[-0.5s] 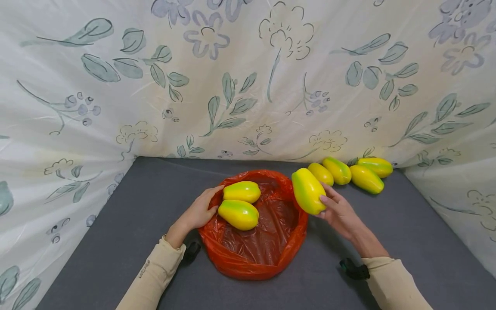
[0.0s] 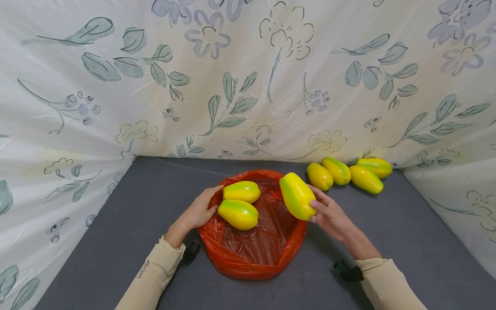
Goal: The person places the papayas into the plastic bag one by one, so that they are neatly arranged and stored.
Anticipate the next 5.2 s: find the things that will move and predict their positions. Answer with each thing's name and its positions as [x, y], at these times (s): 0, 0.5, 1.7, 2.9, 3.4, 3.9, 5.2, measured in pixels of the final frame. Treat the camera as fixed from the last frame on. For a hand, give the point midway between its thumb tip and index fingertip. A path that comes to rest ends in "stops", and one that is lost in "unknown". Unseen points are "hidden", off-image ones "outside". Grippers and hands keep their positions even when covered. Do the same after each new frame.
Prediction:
yellow-green papaya: [298, 196] [284, 202] [263, 218] [254, 228] [251, 233] [249, 236] [239, 246]
right hand: [308, 192] [294, 198] [271, 213] [261, 223] [258, 228] [254, 231] [245, 241]

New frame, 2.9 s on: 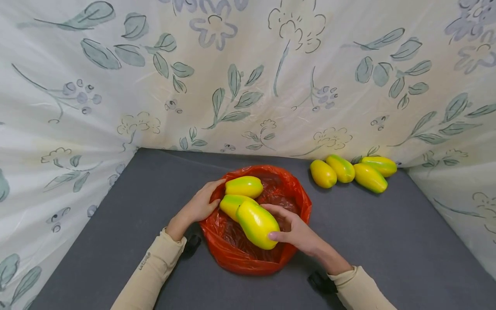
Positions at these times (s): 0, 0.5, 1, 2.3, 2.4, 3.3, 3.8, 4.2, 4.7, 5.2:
yellow-green papaya: [257, 224] [255, 229] [252, 232] [241, 242] [242, 242] [233, 237] stops
right hand: [265, 220] [262, 224] [258, 227] [248, 237] [248, 237] [248, 234] [258, 228] [279, 208] [299, 194] [323, 183]

